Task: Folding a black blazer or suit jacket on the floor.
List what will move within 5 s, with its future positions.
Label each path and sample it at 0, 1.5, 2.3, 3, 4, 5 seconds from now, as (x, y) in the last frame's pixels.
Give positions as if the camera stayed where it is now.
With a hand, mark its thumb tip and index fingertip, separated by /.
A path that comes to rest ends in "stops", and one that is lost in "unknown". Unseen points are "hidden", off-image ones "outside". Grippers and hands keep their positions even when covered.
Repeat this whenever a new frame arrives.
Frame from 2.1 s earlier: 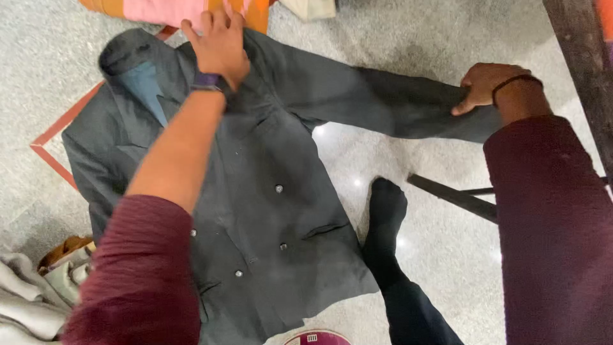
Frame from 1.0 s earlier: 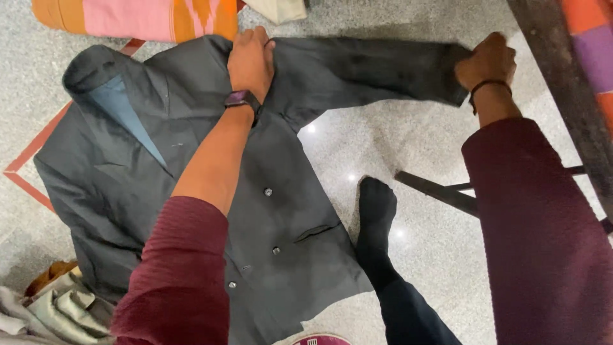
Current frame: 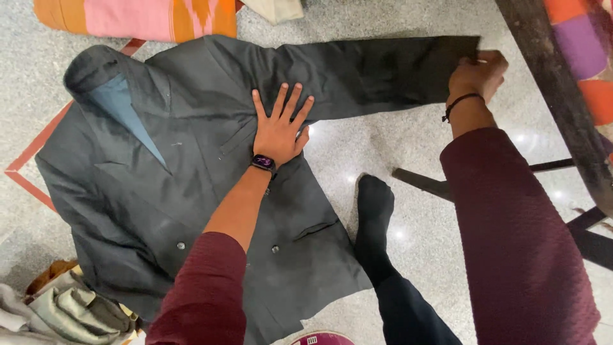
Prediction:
black blazer: (216, 172) (210, 209) (203, 211) (206, 207) (202, 212) (192, 207)
left hand: (307, 127)/(312, 97) (199, 198)/(171, 181) (196, 207)/(176, 189) stops
right hand: (466, 66)/(481, 57) (199, 159)/(181, 136) (138, 90)/(139, 79) (139, 108)/(154, 103) (125, 121)/(122, 93) (99, 164)/(116, 141)

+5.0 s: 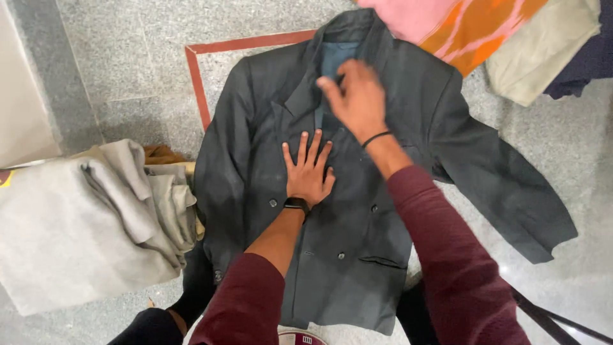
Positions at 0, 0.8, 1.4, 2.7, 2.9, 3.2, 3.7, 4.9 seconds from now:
black blazer: (340, 172) (352, 174) (338, 169) (343, 263) (341, 263) (344, 255) (339, 305) (337, 252)
left hand: (329, 170)/(328, 144) (301, 162)/(302, 152) (231, 202)/(227, 199) (223, 181)/(232, 187) (221, 175)/(242, 187) (223, 188)/(239, 194) (259, 284)/(248, 281) (119, 302)/(123, 273)
right hand: (321, 82)/(342, 74) (333, 142)/(340, 134) (353, 288)/(347, 252) (267, 322)/(329, 245) (247, 342)/(274, 256) (263, 301)/(300, 246) outside (256, 271)/(276, 264)

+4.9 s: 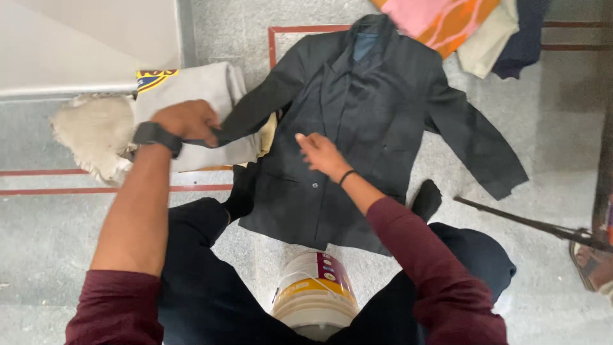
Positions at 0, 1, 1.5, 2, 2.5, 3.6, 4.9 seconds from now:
black blazer: (350, 134) (342, 130) (343, 125) (343, 120) (333, 95) (330, 100) (346, 105)
left hand: (211, 145)/(213, 133) (255, 152)/(258, 102) (219, 110)/(231, 103) (159, 88)/(175, 80) (152, 44)/(152, 72) (158, 56)/(143, 49) (317, 122)/(320, 116)
right hand: (298, 140)/(306, 151) (273, 103)/(280, 114) (259, 112)/(261, 119) (283, 95)/(286, 104) (265, 56)/(244, 40) (238, 73)/(245, 58) (329, 107)/(319, 107)

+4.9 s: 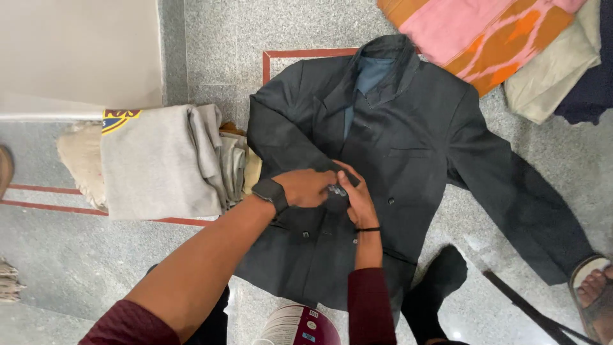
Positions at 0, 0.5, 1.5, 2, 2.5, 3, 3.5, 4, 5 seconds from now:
left hand: (324, 191)/(329, 181) (273, 101)/(259, 84) (269, 91)/(260, 98) (275, 90)/(262, 86) (271, 88)/(263, 95) (282, 98)/(269, 100) (264, 84)/(263, 84) (316, 123)/(304, 97) (335, 142)/(335, 113)
right hand: (340, 171)/(331, 164) (364, 181)/(365, 187) (364, 189)/(366, 192) (362, 193)/(360, 199) (359, 208)/(357, 211) (327, 241)/(327, 235) (341, 234)/(339, 226) (355, 231)/(361, 223) (316, 225)/(301, 245)

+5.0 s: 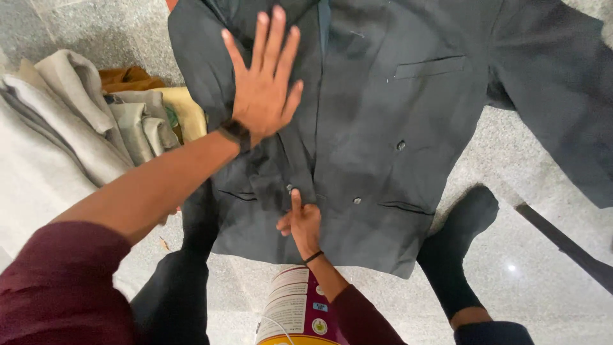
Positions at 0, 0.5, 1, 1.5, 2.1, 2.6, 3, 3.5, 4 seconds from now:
black blazer: (340, 103) (339, 99) (339, 99) (326, 119) stops
left hand: (302, 82)/(293, 30) (274, 166)/(303, 123) (272, 168)/(300, 93) (275, 167)/(301, 90) (275, 165)/(301, 89) (277, 164)/(304, 88) (278, 164)/(304, 87) (278, 166)/(305, 89) (278, 159)/(308, 83)
right hand: (299, 193)/(286, 217) (271, 175)/(279, 146) (310, 133)/(324, 103) (357, 100)/(388, 67) (360, 99)/(388, 81) (363, 99)/(396, 75) (367, 100)/(392, 85) (368, 102)/(394, 73) (370, 96)/(396, 68)

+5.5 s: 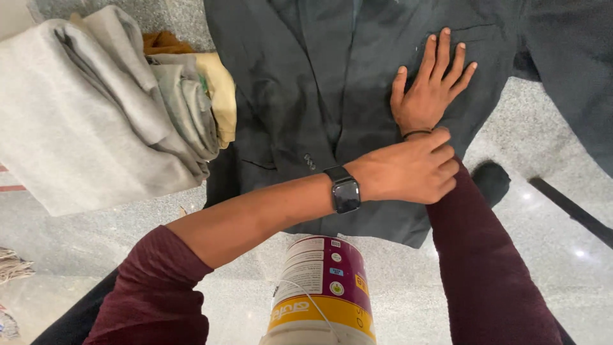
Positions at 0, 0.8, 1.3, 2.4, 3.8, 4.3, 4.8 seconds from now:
left hand: (437, 173)/(435, 169) (432, 200)/(425, 195) (434, 209)/(426, 206) (290, 121)/(339, 82) (319, 124)/(338, 86) (302, 126)/(334, 85) (289, 121)/(336, 82)
right hand: (404, 66)/(433, 38) (410, 68)/(440, 37) (409, 69)/(438, 38) (411, 69)/(440, 34) (294, 151)/(294, 134) (335, 122)/(346, 90) (390, 148)/(419, 69)

